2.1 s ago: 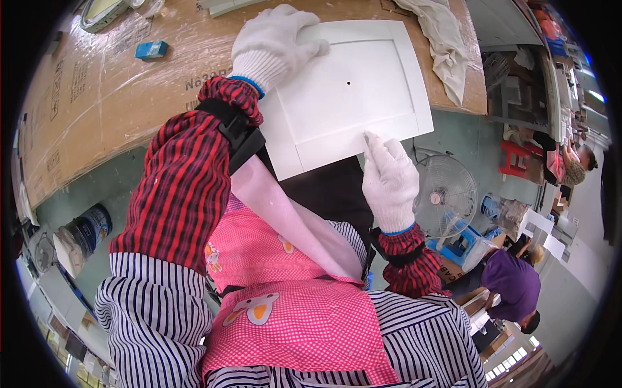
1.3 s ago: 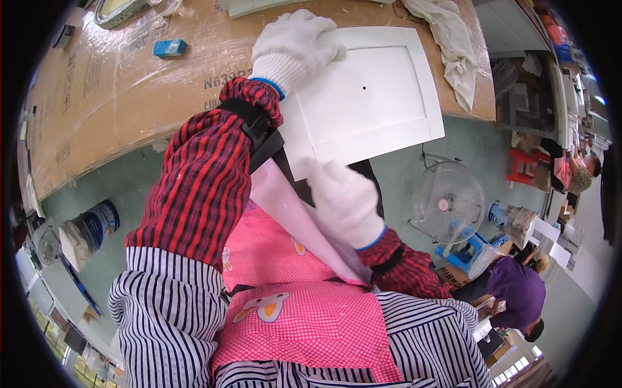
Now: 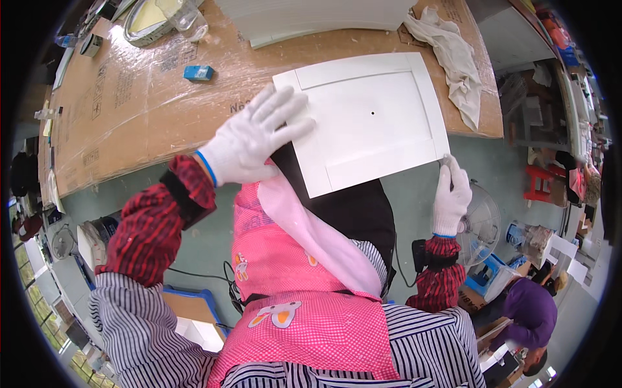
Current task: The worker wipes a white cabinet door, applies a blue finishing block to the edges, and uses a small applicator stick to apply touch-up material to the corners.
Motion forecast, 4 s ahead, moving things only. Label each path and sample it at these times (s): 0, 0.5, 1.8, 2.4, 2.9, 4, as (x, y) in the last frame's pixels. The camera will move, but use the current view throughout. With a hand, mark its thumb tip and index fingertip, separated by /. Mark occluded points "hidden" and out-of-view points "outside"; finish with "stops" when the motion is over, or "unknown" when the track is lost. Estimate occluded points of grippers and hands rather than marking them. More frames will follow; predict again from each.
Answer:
white cabinet door panel: (371, 114) (407, 110) (373, 105) (370, 104) (377, 103) (376, 103)
small folded sandpaper piece: (446, 157) (476, 186) (405, 134) (367, 138) (330, 144) (346, 166)
left hand: (272, 159)/(310, 123) (342, 120)/(342, 114) (316, 91)/(307, 100) (307, 93)/(299, 100) (320, 90)/(308, 97) (317, 90)/(305, 99)
right hand: (445, 169)/(447, 155) (473, 195)/(477, 184) (407, 147)/(405, 134) (371, 151)/(369, 138) (336, 166)/(332, 148) (348, 182)/(346, 165)

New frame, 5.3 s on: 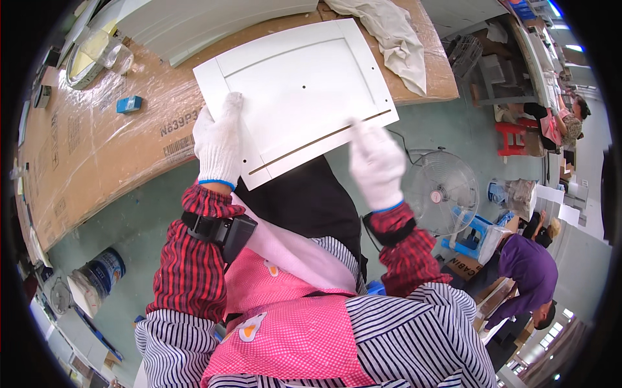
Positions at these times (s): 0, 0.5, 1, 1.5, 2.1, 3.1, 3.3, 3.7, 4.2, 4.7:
white cabinet door panel: (302, 90) (302, 91) (304, 109) (312, 106) (303, 121) (304, 122) (308, 122) (306, 122) (306, 119) (302, 117)
small folded sandpaper piece: (353, 122) (365, 110) (402, 129) (399, 166) (389, 128) (319, 183) (380, 145) (351, 175) (380, 146) (385, 142)
left hand: (235, 95)/(231, 101) (231, 95)/(230, 102) (255, 164)/(263, 154) (240, 157)/(260, 150) (307, 181)/(316, 176) (304, 177)/(313, 179) (310, 176)/(321, 180) (306, 174)/(315, 179) (306, 176)/(314, 178) (310, 184)/(309, 177)
right hand: (354, 137)/(352, 120) (368, 123)/(366, 110) (404, 138)/(405, 127) (399, 172)/(395, 164) (389, 141)/(391, 129) (337, 208)/(325, 191) (382, 158)/(380, 142) (359, 192)/(353, 175) (384, 163)/(380, 146) (389, 152)/(387, 141)

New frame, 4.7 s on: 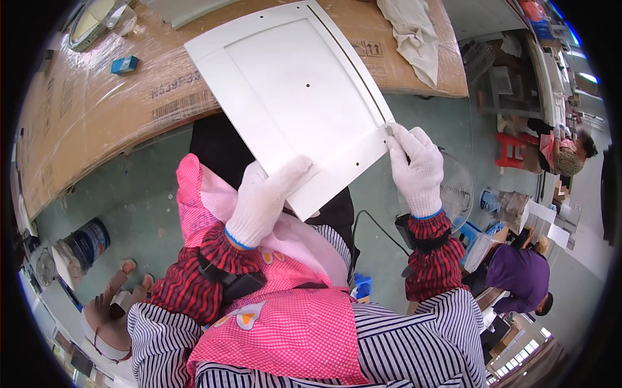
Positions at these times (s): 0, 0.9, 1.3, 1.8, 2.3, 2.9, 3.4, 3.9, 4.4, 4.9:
white cabinet door panel: (303, 90) (295, 80) (291, 80) (287, 78) (295, 77) (288, 76) (297, 81) (293, 78) (288, 78) (287, 78)
small folded sandpaper piece: (389, 128) (343, 129) (343, 129) (346, 130) (344, 126) (381, 116) (353, 129) (409, 108) (418, 103) (380, 119)
left hand: (303, 162)/(303, 156) (289, 156)/(268, 138) (280, 155)/(257, 135) (278, 149)/(256, 126) (285, 153)/(261, 129) (272, 135)/(267, 127) (280, 139)/(287, 139) (287, 154)/(277, 140) (266, 160)/(269, 126) (264, 140)/(263, 136)
right hand: (392, 139)/(391, 128) (354, 138)/(346, 129) (354, 135)/(346, 129) (359, 134)/(348, 127) (354, 132)/(347, 125) (384, 126)/(383, 113) (358, 148)/(354, 128) (408, 118)/(409, 108) (413, 113)/(414, 103) (381, 131)/(381, 119)

